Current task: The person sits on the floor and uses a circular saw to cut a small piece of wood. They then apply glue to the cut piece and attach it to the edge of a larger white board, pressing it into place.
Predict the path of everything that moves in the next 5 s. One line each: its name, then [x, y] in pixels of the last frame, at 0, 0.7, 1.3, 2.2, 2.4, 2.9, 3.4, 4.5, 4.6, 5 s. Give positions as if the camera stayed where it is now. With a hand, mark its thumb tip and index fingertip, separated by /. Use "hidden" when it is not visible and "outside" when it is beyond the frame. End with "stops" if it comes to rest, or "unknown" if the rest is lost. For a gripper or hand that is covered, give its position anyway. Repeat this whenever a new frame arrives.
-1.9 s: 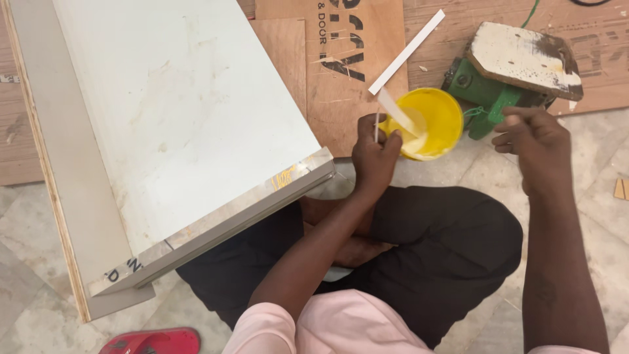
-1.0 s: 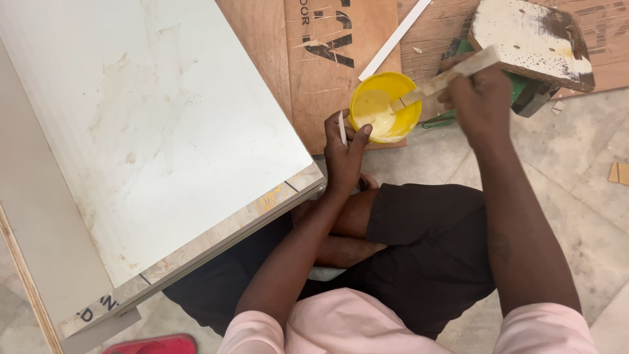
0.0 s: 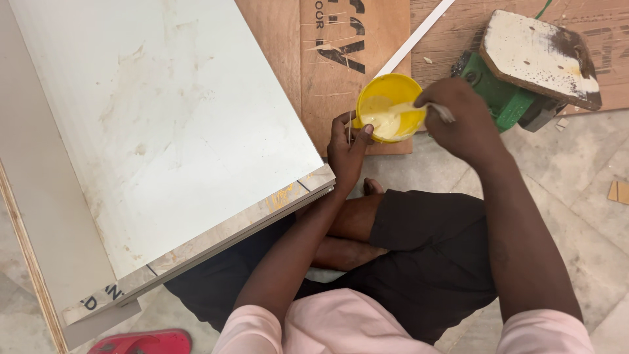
yellow plastic glue cup: [391, 108] [386, 106] [382, 110] [383, 111] [384, 110] [415, 107] stops
long marble-patterned edge strip: [425, 106] [428, 99] [415, 99] [438, 72] [457, 83] [478, 106] [461, 91] [545, 109] [563, 106] [612, 51]
short white laminate strip: [350, 129] [345, 129] [342, 132] [341, 134] [339, 134] [444, 80] [434, 97] [504, 134] [506, 124] [509, 94]
green circular saw with white base plate: [529, 72] [529, 72] [529, 72] [529, 72] [529, 72] [529, 72] [529, 72] [529, 72] [529, 72] [533, 87]
left hand: [369, 126]/[356, 114] [365, 127]/[351, 117] [364, 132]/[348, 120] [364, 132]/[347, 121] [362, 134]/[345, 124] [472, 92]/[475, 93] [464, 92]/[467, 88] [516, 145]/[519, 115] [517, 137]/[527, 103] [554, 65]/[561, 51]
right hand: [428, 112]/[423, 102] [434, 108]/[423, 98] [420, 103]/[408, 88] [437, 75]/[436, 65] [456, 85]/[459, 72] [464, 153]/[477, 140] [493, 134]/[486, 121] [523, 125]/[507, 127] [533, 122]/[515, 121] [460, 140]/[481, 125]

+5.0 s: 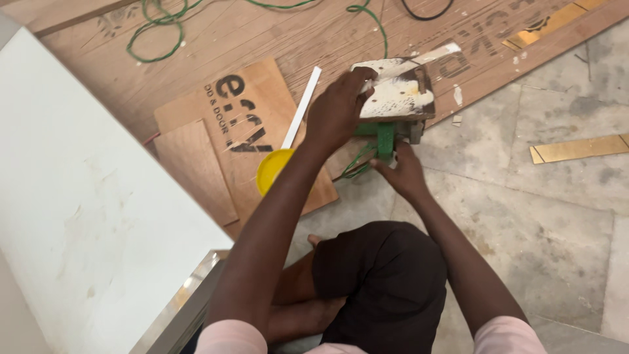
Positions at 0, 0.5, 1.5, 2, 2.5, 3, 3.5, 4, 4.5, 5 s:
long marble-patterned edge strip: [406, 65] [406, 86] [402, 93] [403, 92] [400, 93] [400, 92] [398, 94] [396, 95] stops
short white laminate strip: [369, 120] [390, 87] [386, 90] [388, 88] [382, 88] [381, 87] [377, 88] [376, 90] [377, 93] [378, 96]
green circular saw with white base plate: [391, 103] [383, 111] [376, 122] [375, 118] [371, 120] stops
left hand: [371, 93]/[372, 80] [390, 92]/[394, 82] [389, 93]/[392, 89] [392, 93]/[393, 91] [388, 94]/[391, 89] [388, 93]/[391, 89] [384, 94]/[387, 91] [383, 95]/[385, 92] [383, 98]/[387, 95] [383, 101]/[389, 96]
right hand: [372, 163]/[387, 141] [364, 154]/[371, 147] [359, 173]/[372, 157] [358, 170]/[371, 159] [356, 176]/[369, 161] stops

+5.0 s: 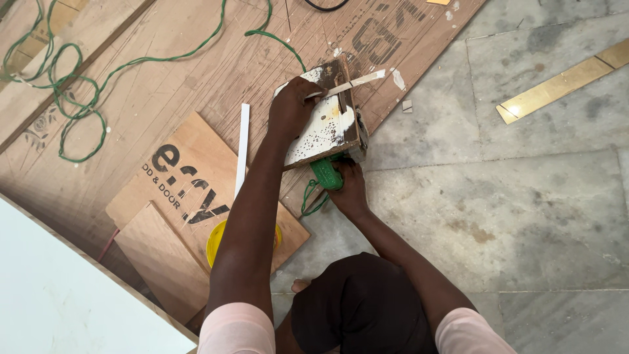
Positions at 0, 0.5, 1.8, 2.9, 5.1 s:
long marble-patterned edge strip: [332, 92] [332, 96] [320, 89] [141, 154] outside
green circular saw with white base plate: [319, 121] [319, 122] [317, 122] [273, 142] [273, 142]
small edge strip offcut with white tip: hidden hidden [344, 65] [356, 198] hidden
left hand: [319, 99]/[324, 90] [318, 104]/[325, 96] [314, 95]/[310, 88] [117, 162]/[128, 153] outside
right hand: [326, 182]/[334, 165] [326, 183]/[335, 165] [327, 181]/[336, 162] [328, 191]/[322, 182] [129, 180]/[126, 163]

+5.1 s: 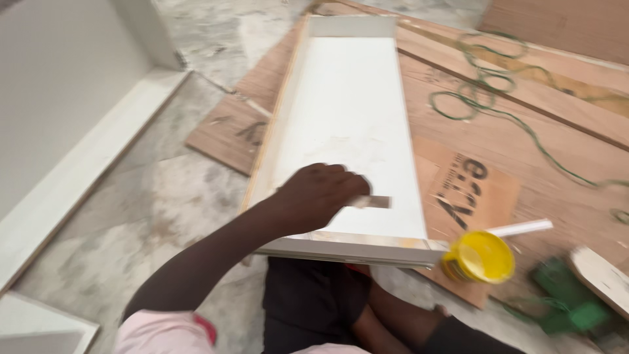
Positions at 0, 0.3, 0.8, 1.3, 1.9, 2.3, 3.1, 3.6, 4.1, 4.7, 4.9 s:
long marble-patterned edge strip: [368, 202] [349, 198] [330, 190] [385, 201] [488, 238] [515, 264] [513, 282] [508, 291] [511, 292] outside outside
short white laminate strip: hidden hidden [310, 187] [365, 196] [472, 216] [489, 230] [481, 234] [477, 237] [491, 246] [489, 259] [506, 280]
small edge strip offcut with white tip: hidden [488, 274] [461, 308] hidden hidden hidden hidden hidden hidden hidden hidden
left hand: [348, 196]/[363, 192] [327, 193]/[342, 192] [320, 189]/[326, 181] [362, 198]/[377, 189] [491, 227]/[490, 223] [512, 234]/[523, 234] [515, 240]/[512, 235] [505, 239]/[513, 244] [514, 253]/[516, 255] [500, 261]/[500, 259] [525, 290]/[524, 289]
right hand: [615, 204]/[623, 200] [539, 265]/[548, 255] [489, 298]/[483, 285] outside [517, 268]/[496, 253] [517, 278]/[517, 277] [510, 294]/[513, 289] [507, 304]/[507, 298] [504, 313]/[509, 308] outside outside

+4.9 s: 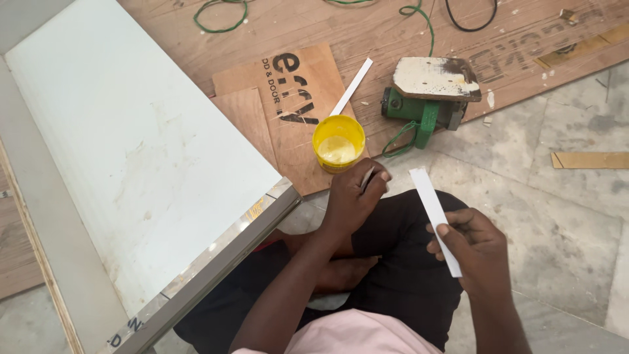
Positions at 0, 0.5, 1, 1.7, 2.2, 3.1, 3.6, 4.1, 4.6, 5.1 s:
long marble-patterned edge strip: [435, 221] [419, 196] [446, 207] [423, 172] [420, 166] [401, 173] [401, 155] [387, 193] [365, 197] [365, 214]
short white laminate strip: [367, 178] [383, 155] [374, 137] [355, 180] [359, 172] [351, 174] [349, 197] [342, 214] [324, 207] [326, 225]
left hand: [383, 176]/[383, 174] [401, 164]/[399, 158] [382, 143]/[377, 139] [336, 145]/[376, 150] [339, 140]/[371, 147] [370, 174]/[366, 168] [372, 200]/[367, 198] [362, 210]/[360, 219] [347, 197]/[343, 193] [342, 218]/[342, 217]
right hand: [441, 226]/[441, 220] [427, 214]/[428, 209] [450, 213]/[451, 209] [424, 180]/[422, 173] [419, 170]/[412, 164] [412, 171]/[388, 167] [416, 163]/[400, 166] [393, 189]/[383, 184] [383, 205]/[380, 190] [379, 225]/[378, 207]

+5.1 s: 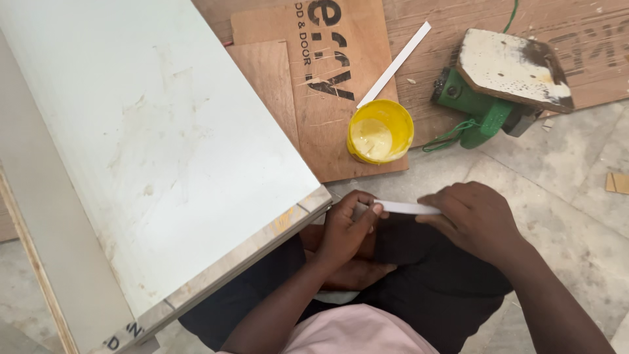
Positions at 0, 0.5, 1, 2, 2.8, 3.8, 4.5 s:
yellow plastic glue cup: [379, 133] [379, 133] [379, 133] [364, 122] [365, 132] stops
long marble-patterned edge strip: [408, 207] [408, 216] [390, 129] [364, 120] [361, 144] [363, 119] [365, 126]
short white laminate strip: [360, 211] [363, 229] [347, 196] [341, 168] stops
left hand: [380, 206]/[378, 205] [370, 211]/[372, 215] [353, 198]/[364, 191] [361, 165]/[336, 137] [360, 164]/[338, 138] stops
right hand: [423, 223]/[425, 203] [420, 232]/[416, 209] [414, 135]/[400, 118] [376, 139]/[362, 136] [377, 157]/[371, 143] [387, 115]/[383, 106] [389, 120]/[384, 116]

